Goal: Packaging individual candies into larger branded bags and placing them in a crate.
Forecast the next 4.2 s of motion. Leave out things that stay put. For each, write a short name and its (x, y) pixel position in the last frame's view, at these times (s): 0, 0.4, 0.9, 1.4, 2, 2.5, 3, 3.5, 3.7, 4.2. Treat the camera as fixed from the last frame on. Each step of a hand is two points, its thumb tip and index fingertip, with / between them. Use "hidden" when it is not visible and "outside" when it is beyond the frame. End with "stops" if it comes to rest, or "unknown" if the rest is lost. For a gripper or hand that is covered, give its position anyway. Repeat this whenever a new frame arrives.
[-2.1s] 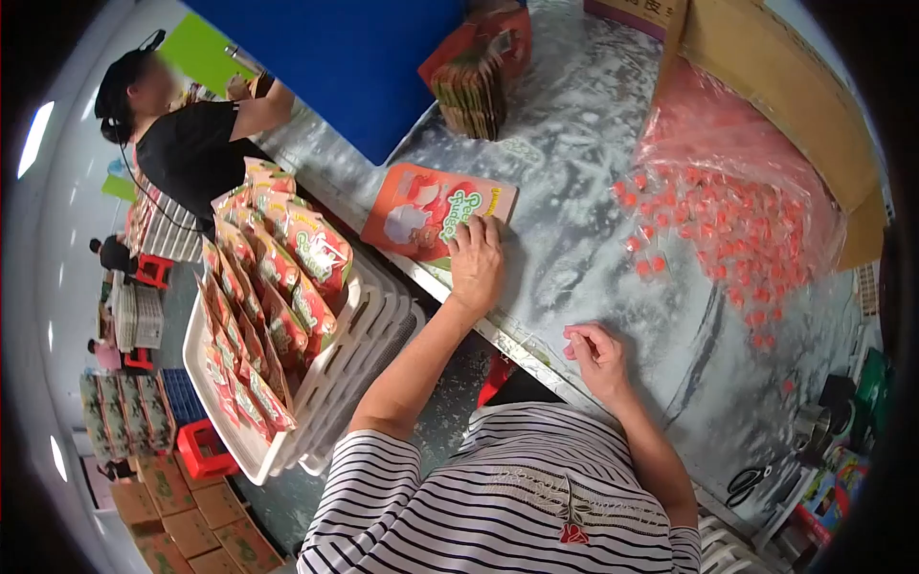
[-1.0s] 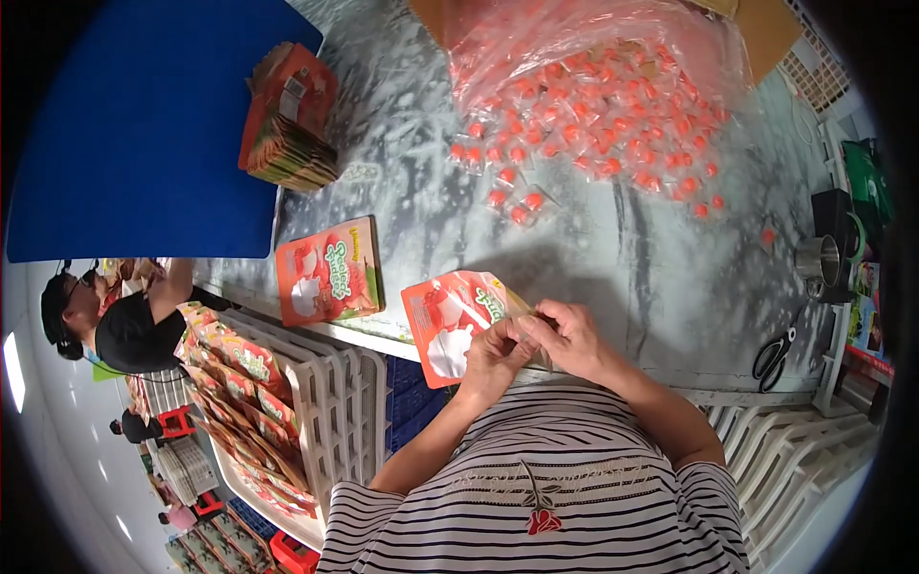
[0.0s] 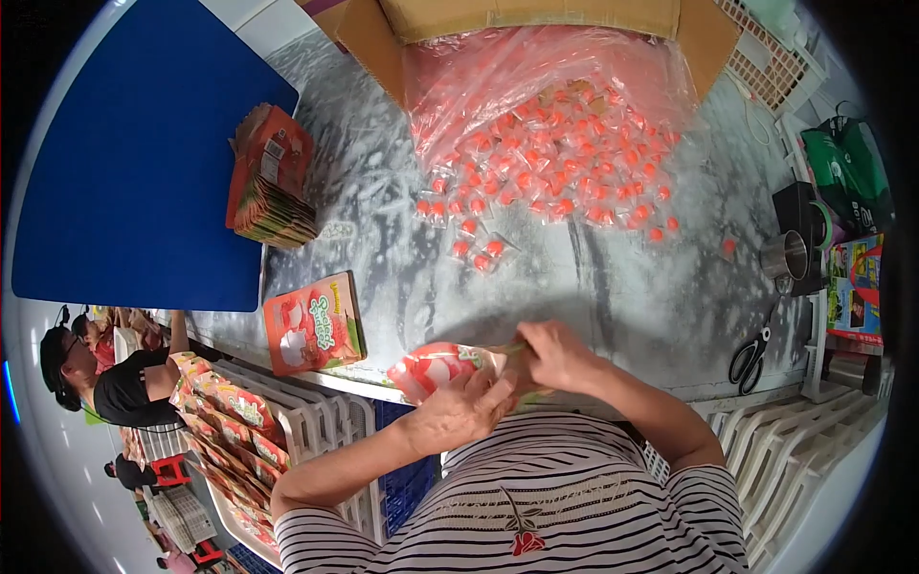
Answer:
red branded candy pouch: (459, 370) (459, 392) (440, 386) (437, 381) (439, 385) (441, 382) (442, 387) (461, 368) (457, 356) (468, 340)
handful of wrapped red candies: hidden hidden (478, 245) (493, 256) (506, 280) (537, 310) (519, 319) (531, 291) (505, 289) hidden
left hand: (495, 411)/(499, 388) (503, 425)/(513, 407) (481, 402)/(468, 392) (469, 396)/(460, 384) (472, 396)/(460, 391) (460, 395)/(455, 383) (472, 397)/(467, 390) (500, 364)/(493, 351) (513, 363)/(508, 351) (524, 371)/(525, 355)
right hand: (521, 351)/(518, 344) (522, 356)/(506, 347) (473, 268)/(472, 218) (486, 289)/(477, 241) (493, 303)/(480, 265) (557, 320)/(560, 246) (509, 339)/(487, 308) (500, 286)/(500, 255) (496, 294)/(494, 255) (515, 361)/(508, 327)

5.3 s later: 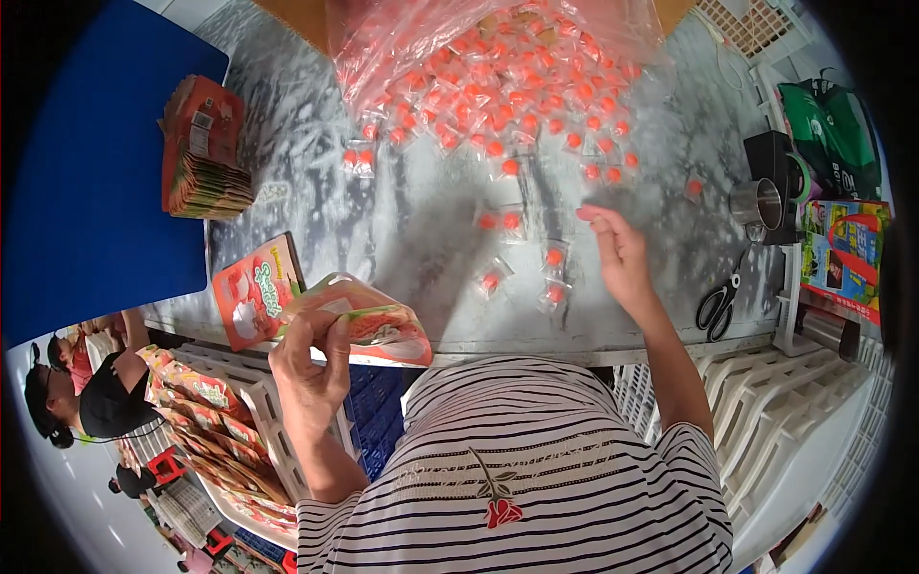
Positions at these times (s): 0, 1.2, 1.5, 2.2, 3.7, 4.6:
red branded candy pouch: (365, 324) (397, 321) (425, 303) (412, 300) (423, 301) (433, 299)
handful of wrapped red candies: (523, 255) (502, 254) (535, 233) (441, 246) hidden hidden
handful of wrapped red candies: hidden hidden hidden hidden (637, 171) (582, 164)
left hand: (342, 321)/(336, 326) (398, 325)/(390, 323) (426, 308)/(422, 295) (459, 311)/(452, 304) (413, 308)/(410, 307) (432, 306)/(425, 304)
right hand: (596, 223)/(584, 213) (482, 280)/(469, 245) (520, 213)/(521, 210) (438, 229)/(427, 233) (621, 172)/(638, 152) (550, 179)/(569, 143)

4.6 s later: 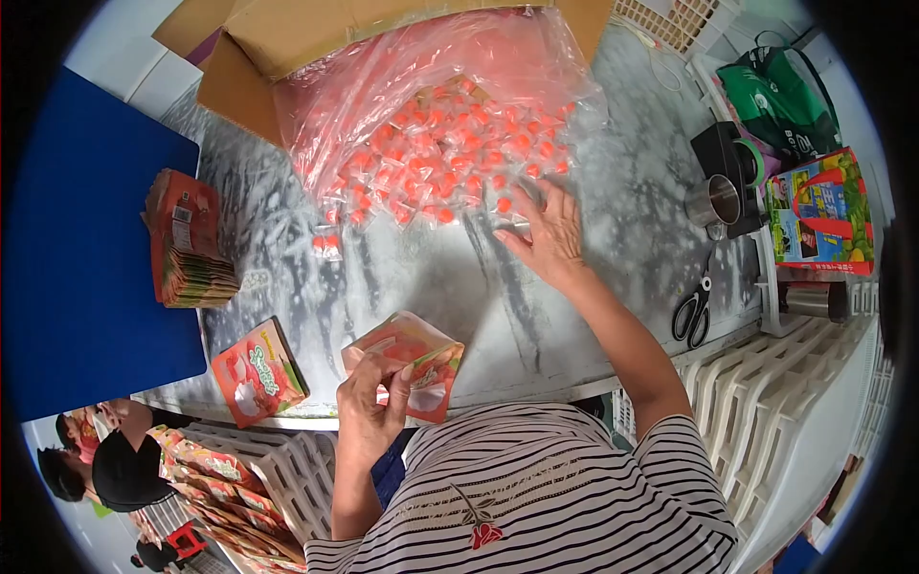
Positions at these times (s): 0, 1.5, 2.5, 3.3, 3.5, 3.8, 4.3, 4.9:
red branded candy pouch: (408, 364) (389, 367) (399, 363) (422, 396) (427, 411) (468, 406) (464, 417) (441, 401)
handful of wrapped red candies: (534, 210) (413, 336) (424, 349) hidden hidden hidden hidden hidden
left hand: (408, 370)/(401, 370) (433, 375)/(426, 364) (433, 385)/(427, 374) (397, 424)/(341, 379) (421, 439)/(422, 376) (455, 410)/(459, 363) (446, 409)/(450, 372) (378, 406)/(413, 388)
right hand: (507, 230)/(519, 192) (416, 330)/(403, 325) (435, 351)/(414, 318) (473, 425)/(476, 419) (478, 430)/(478, 424) (488, 429)/(472, 403) (472, 418)/(476, 402) (464, 364)/(460, 345)

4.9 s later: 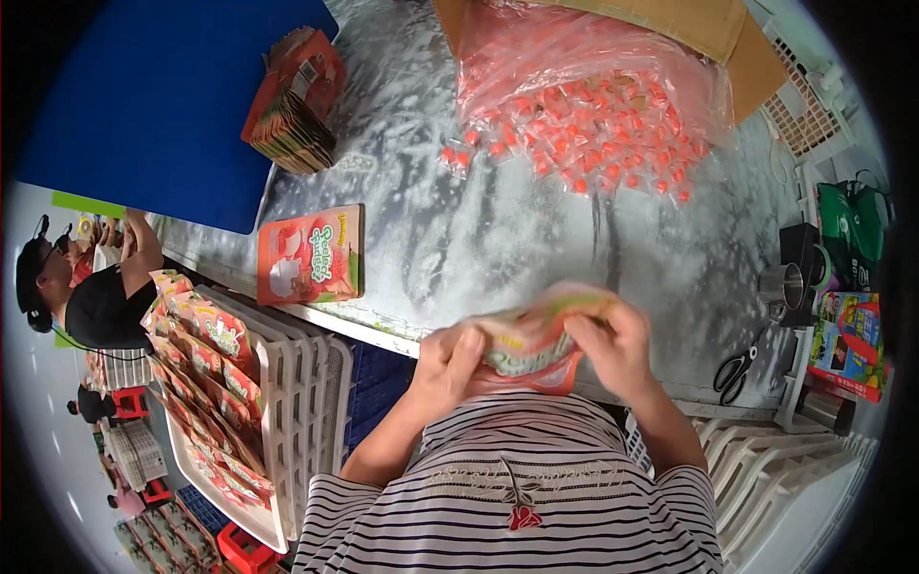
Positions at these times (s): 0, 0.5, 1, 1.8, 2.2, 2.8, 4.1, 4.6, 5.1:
red branded candy pouch: (531, 344) (536, 330) (544, 331) (541, 326) (535, 269) (259, 338) (252, 492) (250, 479) hidden
left hand: (472, 322)/(503, 323) (498, 294)/(516, 295) (527, 302)/(532, 283) (499, 282)/(505, 290) (554, 347)/(516, 281) (285, 372)/(225, 357) (219, 461)/(217, 468) (206, 459)/(206, 458) (321, 273)/(298, 249)
right hand: (567, 318)/(570, 298) (576, 293)/(571, 291) (561, 298)/(551, 289) (567, 296)/(555, 286) (597, 265)/(586, 256) (427, 351)/(415, 332) (472, 287)/(467, 285) (467, 296)/(462, 293) (447, 314)/(443, 309)

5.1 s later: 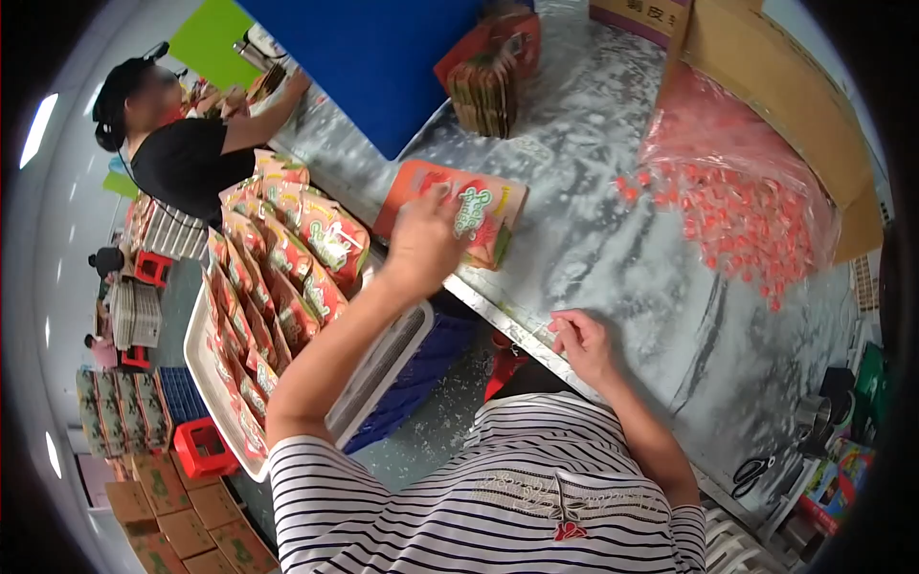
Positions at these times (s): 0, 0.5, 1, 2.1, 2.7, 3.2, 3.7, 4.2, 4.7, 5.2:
red branded candy pouch: (457, 212) (442, 211) (551, 302) (564, 338) (549, 342) (561, 365) (549, 366) (573, 368) (567, 372) (561, 379)
handful of wrapped red candies: hidden hidden hidden hidden hidden hidden hidden (711, 260) (660, 317) (665, 331)
left hand: (467, 232)/(456, 199) (485, 239)/(481, 224) (601, 331)/(596, 335) (610, 384)/(618, 367) (587, 390)/(585, 378) (607, 404)/(593, 395) (602, 409)/(616, 395) (596, 379)/(605, 368) (588, 378)/(597, 368) (582, 382)/(587, 372)
right hand: (560, 322)/(555, 316) (554, 333)/(546, 327) (606, 313)/(601, 312) (616, 362)/(627, 356) (620, 351)/(622, 349) (654, 351)/(644, 350) (637, 364)/(628, 361) (687, 267)/(709, 238) (719, 313)/(717, 301) (672, 328)/(675, 310)

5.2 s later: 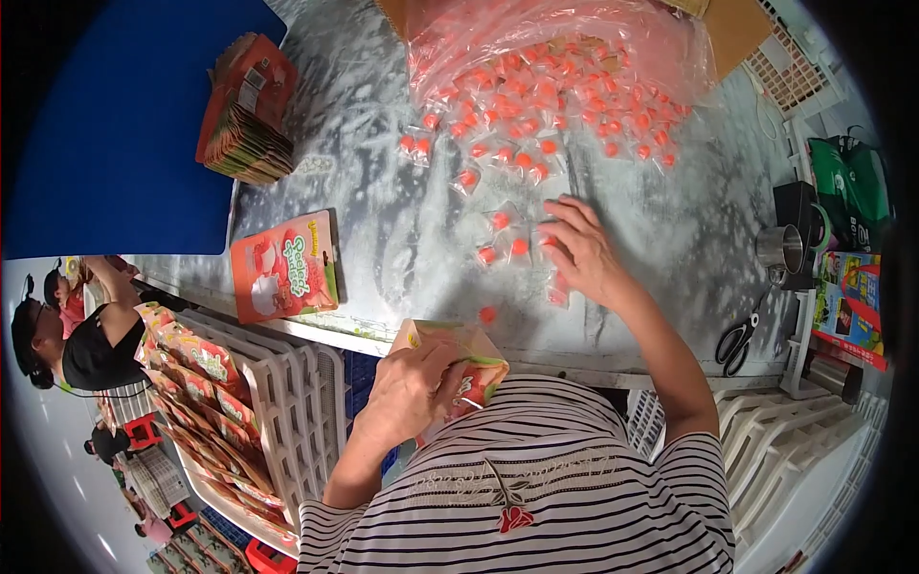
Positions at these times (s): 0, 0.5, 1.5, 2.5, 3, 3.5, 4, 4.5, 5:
handful of wrapped red candies: (546, 255) (565, 262) (563, 264) (568, 255) (568, 255) (568, 255) (567, 259) (559, 259) (551, 275)
right hand: (550, 249)/(544, 228) (559, 291)/(561, 249) (578, 264)/(578, 227) (491, 326)/(480, 304) (631, 235)/(624, 216) (622, 225)/(612, 210) (563, 257)/(554, 240) (538, 298)/(536, 273) (525, 292)/(533, 254)

